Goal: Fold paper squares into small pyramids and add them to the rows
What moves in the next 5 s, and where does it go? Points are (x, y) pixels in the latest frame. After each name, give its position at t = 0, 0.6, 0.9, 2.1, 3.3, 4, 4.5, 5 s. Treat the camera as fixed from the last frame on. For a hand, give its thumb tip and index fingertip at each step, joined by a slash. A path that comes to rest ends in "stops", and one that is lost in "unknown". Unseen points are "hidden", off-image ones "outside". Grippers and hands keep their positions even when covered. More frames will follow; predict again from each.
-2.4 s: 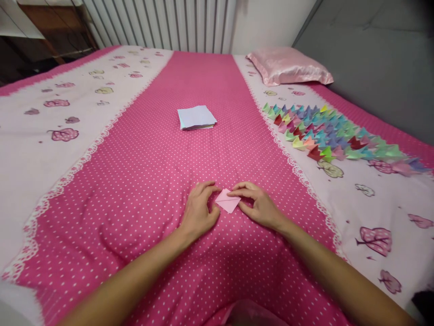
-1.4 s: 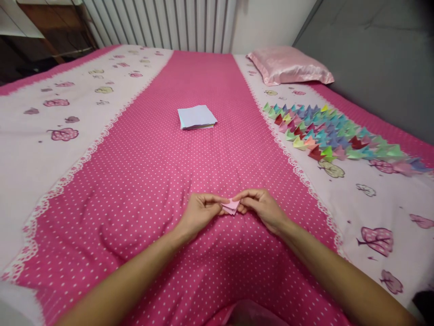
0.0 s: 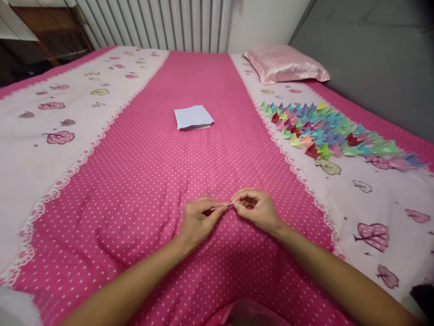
left hand: (228, 208)/(230, 207) (225, 206)/(227, 203) (230, 209)/(230, 207) (228, 210)/(228, 198) (230, 203)/(229, 196) (232, 208)/(237, 206) (235, 212)/(233, 209) (237, 214)/(233, 219)
right hand: (235, 205)/(232, 205) (238, 202)/(235, 195) (230, 208)/(229, 206) (235, 203)/(235, 201) (231, 208)/(226, 194) (231, 208)/(220, 200) (229, 206)/(225, 190) (229, 206)/(233, 210)

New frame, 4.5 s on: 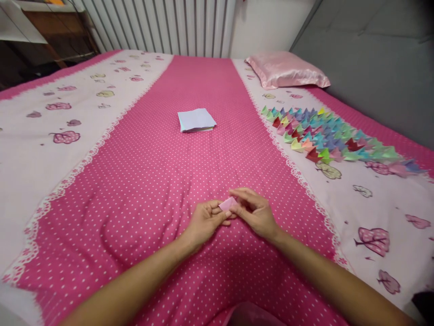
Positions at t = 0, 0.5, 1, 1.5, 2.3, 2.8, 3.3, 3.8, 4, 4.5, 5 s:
left hand: (238, 213)/(235, 211) (239, 215)/(235, 221) (240, 214)/(232, 219) (230, 206)/(230, 215) (223, 202)/(227, 200) (228, 206)/(230, 205) (226, 208)/(229, 209) (225, 207)/(227, 209) (222, 204)/(224, 205) (215, 195)/(216, 195) (209, 197)/(214, 198)
right hand: (231, 207)/(227, 192) (231, 208)/(235, 212) (231, 202)/(233, 203) (231, 208)/(230, 204) (232, 204)/(232, 200) (233, 206)/(231, 205) (233, 208)/(233, 210) (233, 208)/(233, 210) (236, 204)/(235, 207) (236, 201)/(234, 201) (237, 205)/(231, 204)

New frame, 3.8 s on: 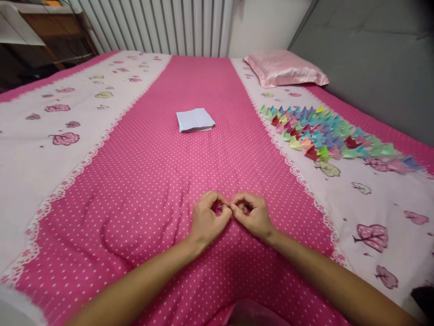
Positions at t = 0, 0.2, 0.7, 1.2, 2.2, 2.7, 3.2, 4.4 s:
pink folded paper pyramid: (229, 207) (229, 209) (222, 199) stops
left hand: (224, 206)/(226, 208) (221, 203)/(223, 204) (214, 194)/(215, 194) (208, 196)/(213, 197) (215, 202)/(218, 197) (219, 205)/(219, 200) (217, 200)/(219, 201) (217, 200)/(220, 200)
right hand: (232, 207)/(232, 209) (235, 203)/(234, 206) (234, 200)/(232, 200) (236, 203)/(230, 203) (230, 209)/(219, 202) (230, 209)/(219, 202) (229, 202)/(224, 202) (227, 200)/(224, 202)

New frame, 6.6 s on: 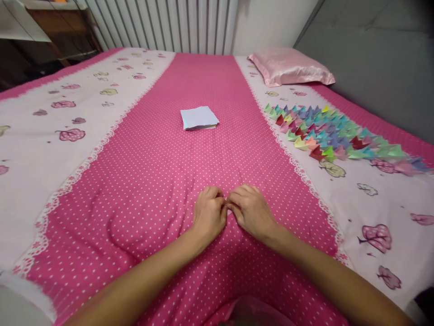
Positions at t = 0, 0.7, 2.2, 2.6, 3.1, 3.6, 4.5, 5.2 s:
pink folded paper pyramid: (228, 206) (227, 207) (231, 204) (227, 198) (297, 168) (409, 159) (381, 157) (382, 166)
left hand: (225, 204)/(227, 209) (219, 203)/(221, 208) (206, 180)/(207, 183) (205, 178)/(205, 180) (205, 177)/(201, 177) (204, 177)/(200, 176) (200, 177)/(197, 175) (203, 179)/(202, 181)
right hand: (230, 202)/(230, 207) (231, 201)/(228, 206) (244, 205)/(237, 199) (238, 200)/(233, 201) (316, 176)/(305, 174) (424, 166)/(413, 162) (399, 160)/(390, 156) (361, 131)/(365, 119)

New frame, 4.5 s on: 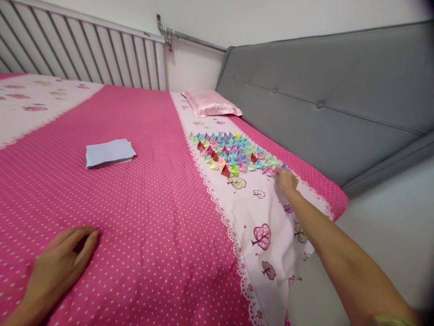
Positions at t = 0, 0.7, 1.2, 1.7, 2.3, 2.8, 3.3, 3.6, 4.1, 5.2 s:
lavender paper square: (110, 151) (110, 151) (110, 151) (110, 151) (108, 160) (103, 159) (122, 206) (116, 229) (117, 246) (130, 241)
left hand: (97, 236)/(97, 233) (97, 239)/(100, 239) (97, 242)/(101, 243) (100, 246)/(104, 247) (99, 248)/(103, 248) (99, 248)/(103, 249) (97, 245)/(100, 247) (86, 242)/(91, 242) (111, 239)/(118, 220) (102, 244)/(103, 224)
right hand: (277, 173)/(274, 171) (243, 159)/(244, 151) (149, 169)/(151, 159) (109, 175)/(104, 165) (110, 172)/(108, 168) (108, 152)/(109, 151) (128, 223)/(127, 223) (119, 252)/(119, 255) (108, 237)/(118, 216) (150, 236)/(154, 213)

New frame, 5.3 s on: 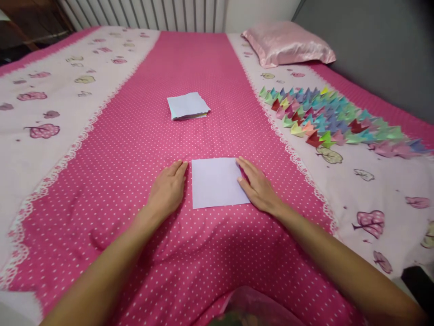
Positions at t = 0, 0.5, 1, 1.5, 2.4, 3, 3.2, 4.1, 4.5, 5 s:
lavender paper square: (218, 182) (221, 181) (223, 181) (227, 193) (224, 192) (224, 192) (224, 192) (228, 183) (234, 172) (228, 179)
left hand: (186, 177)/(187, 163) (197, 186)/(206, 181) (205, 190)/(208, 189) (215, 201)/(216, 183) (226, 208)/(218, 178) (221, 197)/(213, 173) (213, 191)/(206, 169) (205, 184)/(201, 170) (204, 182)/(199, 164) (203, 179)/(203, 166)
right hand: (240, 179)/(236, 160) (246, 179)/(236, 171) (239, 204)/(229, 182) (236, 195)/(235, 198) (216, 206)/(217, 178) (226, 195)/(230, 170) (231, 189)/(236, 167) (248, 173)/(250, 160) (249, 184)/(248, 174) (246, 184)/(246, 167)

